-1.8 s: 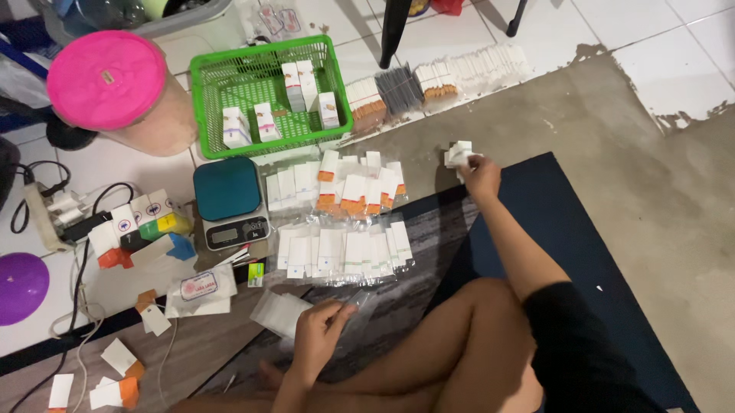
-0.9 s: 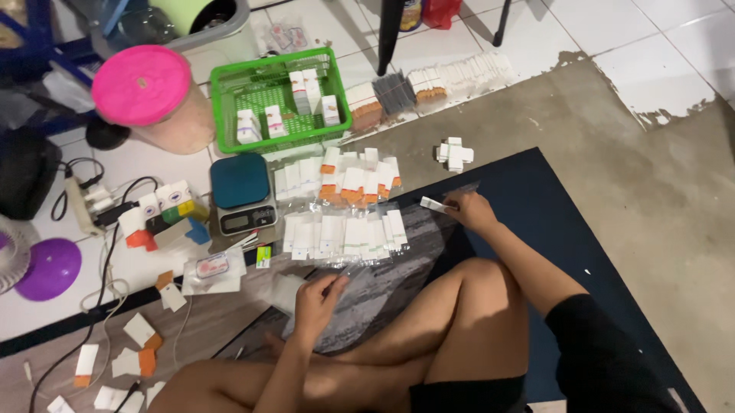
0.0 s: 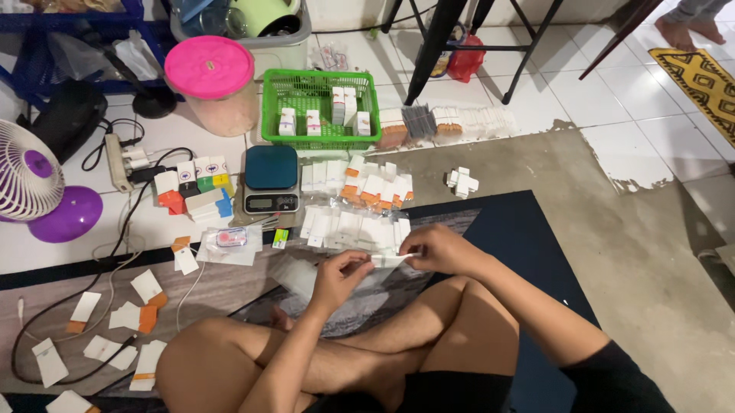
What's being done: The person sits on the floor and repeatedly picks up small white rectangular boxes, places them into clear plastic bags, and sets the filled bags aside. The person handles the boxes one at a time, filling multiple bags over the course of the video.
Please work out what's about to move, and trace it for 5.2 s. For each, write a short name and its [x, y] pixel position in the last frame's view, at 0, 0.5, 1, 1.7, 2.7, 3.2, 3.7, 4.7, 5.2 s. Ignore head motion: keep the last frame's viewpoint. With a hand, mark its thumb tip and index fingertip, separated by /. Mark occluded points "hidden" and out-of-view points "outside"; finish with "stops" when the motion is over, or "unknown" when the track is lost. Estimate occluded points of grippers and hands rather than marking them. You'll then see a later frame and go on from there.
small white box: [390, 259] [384, 263] [373, 260] [354, 277] [399, 240] [413, 238] stops
clear plastic bag: [381, 263] [381, 265] [372, 262] [354, 275] [399, 244] [414, 242] stops
clear plastic bag: hidden hidden hidden hidden [315, 287] [332, 269] [362, 262] [370, 266] [368, 265]
left hand: [372, 266]/[367, 259] [366, 269]/[360, 262] [362, 272]/[358, 266] [356, 267]/[351, 261] [310, 293]/[299, 288] [330, 260]/[333, 259] [334, 258]/[340, 260] [357, 264]/[357, 268] [357, 264]/[353, 272]
right hand: [409, 260]/[407, 257] [394, 254]/[389, 246] [387, 249]/[387, 241] [366, 277]/[372, 249] [404, 253]/[406, 245] [394, 245]/[391, 236] [381, 254]/[382, 259] [461, 191]/[461, 184] [465, 190]/[467, 178]

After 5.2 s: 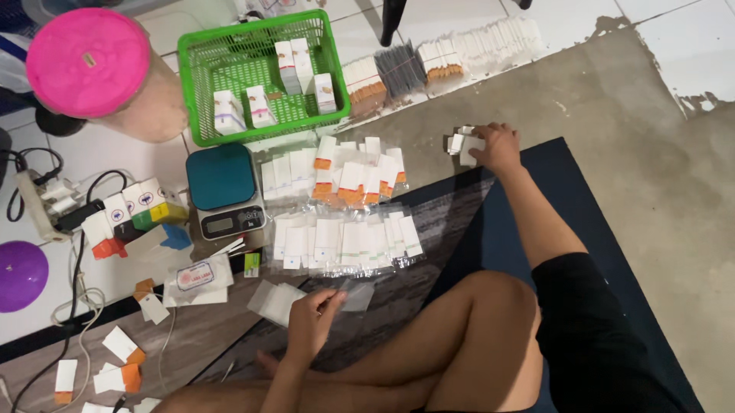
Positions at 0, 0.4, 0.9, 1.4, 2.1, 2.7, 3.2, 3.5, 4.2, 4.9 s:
small white box: [472, 142] [475, 153] [506, 247] [490, 238] [388, 344] [366, 336] [337, 349] [346, 330] [406, 229] [418, 237]
clear plastic bag: [356, 296] [354, 298] [356, 306] [353, 309] [353, 345] [363, 333] [339, 338] [346, 327] [407, 232] [419, 241]
clear plastic bag: hidden hidden hidden hidden hidden hidden hidden hidden [313, 311] [346, 305]
left hand: [341, 300]/[340, 305] [340, 301]/[340, 303] [342, 314]/[343, 314] [336, 319]/[335, 315] [332, 370]/[334, 362] [344, 342]/[344, 335] [339, 328]/[335, 322] [333, 321]/[325, 307] [311, 318]/[303, 320] [344, 317]/[347, 312]
right hand: [475, 152]/[476, 135] [477, 161]/[480, 152] [511, 255]/[513, 248] [506, 250]/[505, 242] [399, 350]/[400, 343] [379, 338]/[368, 320] [357, 344]/[349, 339] [353, 334]/[358, 330] [405, 249]/[413, 234] [376, 292]/[372, 283]

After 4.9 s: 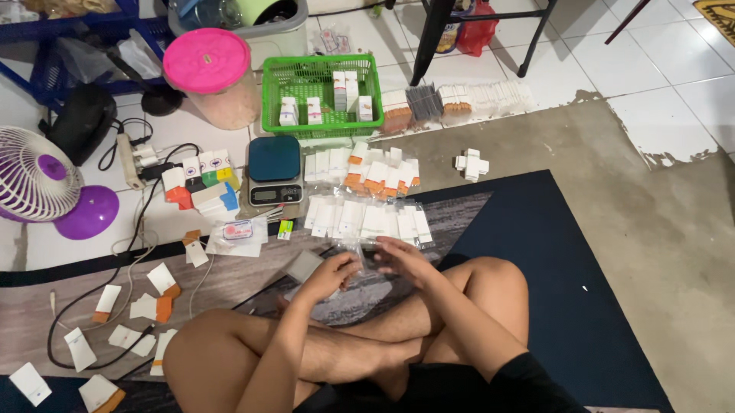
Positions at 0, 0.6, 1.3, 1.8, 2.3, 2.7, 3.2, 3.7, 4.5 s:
small white box: hidden hidden hidden hidden [474, 150] [476, 159] [470, 155] [462, 204] [402, 232]
clear plastic bag: [357, 257] [362, 261] [367, 262] [364, 265] [372, 250] stops
left hand: [354, 265]/[357, 264] [358, 267]/[363, 265] [354, 258]/[361, 260] [359, 266]/[358, 267] [361, 254]/[360, 255] [364, 255]/[363, 258] [367, 250]/[363, 255] [365, 253]/[362, 257] [365, 253]/[364, 249]
right hand: [384, 248]/[380, 246] [383, 240]/[373, 241] [379, 249]/[378, 247] [370, 254]/[369, 250] [440, 188]/[436, 182] [474, 159]/[486, 162] [467, 161]/[477, 158] [473, 215]/[476, 211] [413, 236]/[412, 231]

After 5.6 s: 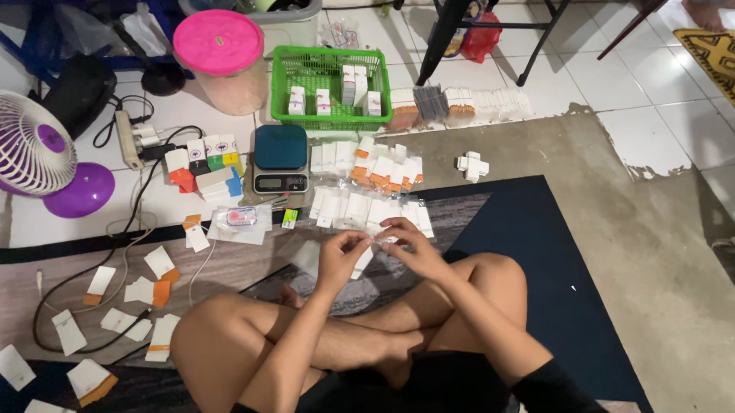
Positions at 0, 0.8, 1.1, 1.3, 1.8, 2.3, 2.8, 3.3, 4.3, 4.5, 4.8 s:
small white box: [364, 259] [407, 217] stops
clear plastic bag: [366, 255] [406, 221] stops
small white box: hidden hidden hidden hidden hidden hidden [487, 160] [486, 151] [459, 192] [458, 191] [424, 185]
clear plastic bag: hidden [326, 268] [325, 270] [338, 261] [364, 244] [373, 257] [374, 252] [382, 243] [381, 236] stops
left hand: [368, 243]/[366, 238] [319, 267]/[310, 273] [310, 268]/[306, 271] [334, 251]/[329, 254] [351, 236]/[337, 232] [372, 262]/[371, 261] [369, 248]/[368, 251] [370, 239]/[372, 241] [371, 237]/[370, 239] [371, 233]/[372, 233] [372, 232]/[372, 232]
right hand: [384, 247]/[378, 238] [406, 227]/[414, 217] [407, 236]/[410, 227] [402, 233]/[400, 225] [381, 239]/[378, 240] [378, 258]/[377, 252] [382, 246]/[384, 249] [477, 167]/[477, 159] [465, 210]/[465, 205] [467, 208]/[467, 204] [430, 202]/[428, 198]

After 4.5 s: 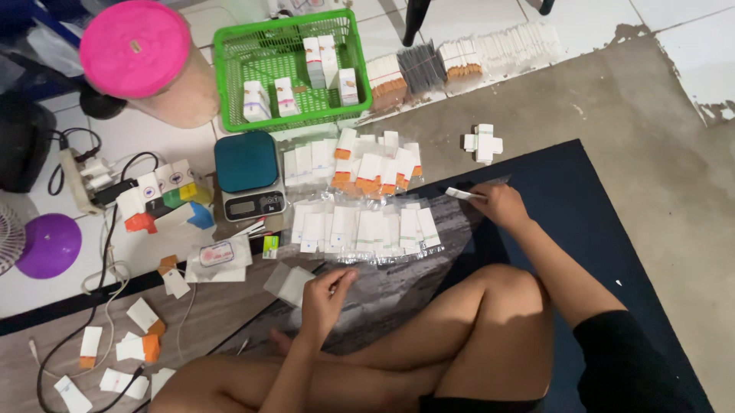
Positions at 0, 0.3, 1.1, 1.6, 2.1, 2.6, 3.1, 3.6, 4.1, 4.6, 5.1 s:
small white box: [462, 194] [407, 221] [358, 308] [366, 295] [364, 304] [354, 325] [362, 326] [375, 333] [369, 327] [388, 312] [354, 352]
clear plastic bag: [364, 275] [364, 278] [362, 286] [360, 288] [361, 282] [362, 280] [364, 284] [369, 297] [364, 289] stops
left hand: [352, 277]/[354, 274] [352, 279]/[353, 277] [350, 295]/[352, 289] [347, 300]/[350, 293] [345, 296]/[350, 288] [346, 290]/[340, 284] [354, 292]/[346, 283] [358, 302]/[355, 292] [360, 296]/[360, 289] [343, 293]/[351, 283] [349, 302]/[348, 291]
right hand: [477, 203]/[477, 197] [425, 220]/[422, 214] [393, 275]/[391, 270] [395, 262]/[392, 251] [396, 270]/[394, 261] [390, 281]/[388, 275] [388, 286]/[382, 277] [392, 297]/[391, 289] [387, 297]/[382, 288] [399, 270]/[391, 262] [387, 289]/[376, 285]

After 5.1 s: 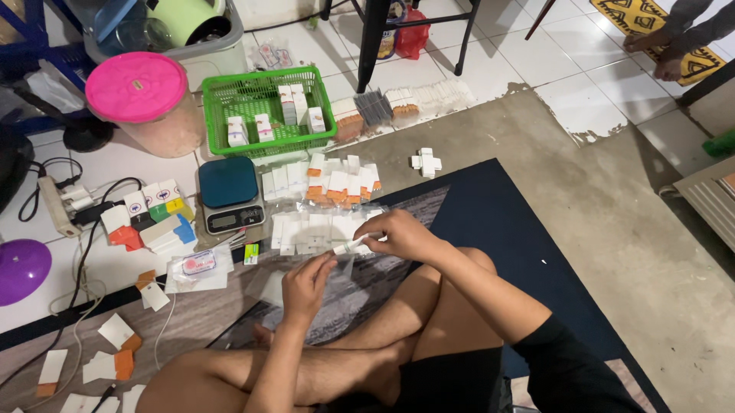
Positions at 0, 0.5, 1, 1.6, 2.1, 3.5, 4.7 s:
small white box: [349, 245] [354, 260] [349, 264] [342, 279] [335, 279] [391, 229] [399, 227]
clear plastic bag: [343, 259] [348, 269] [345, 271] [342, 280] [334, 280] [391, 233] [400, 232]
clear plastic bag: hidden hidden hidden hidden hidden [302, 292] [342, 263]
left hand: [333, 265]/[331, 258] [342, 270]/[340, 262] [341, 272]/[339, 270] [337, 269]/[334, 264] [328, 264]/[323, 256] [310, 291]/[296, 293] [319, 268]/[324, 267]
right hand: [364, 240]/[356, 238] [365, 257]/[351, 255] [362, 264]/[350, 259] [353, 264]/[351, 260] [339, 284]/[336, 263] [392, 233]/[397, 223] [361, 252]/[359, 254]

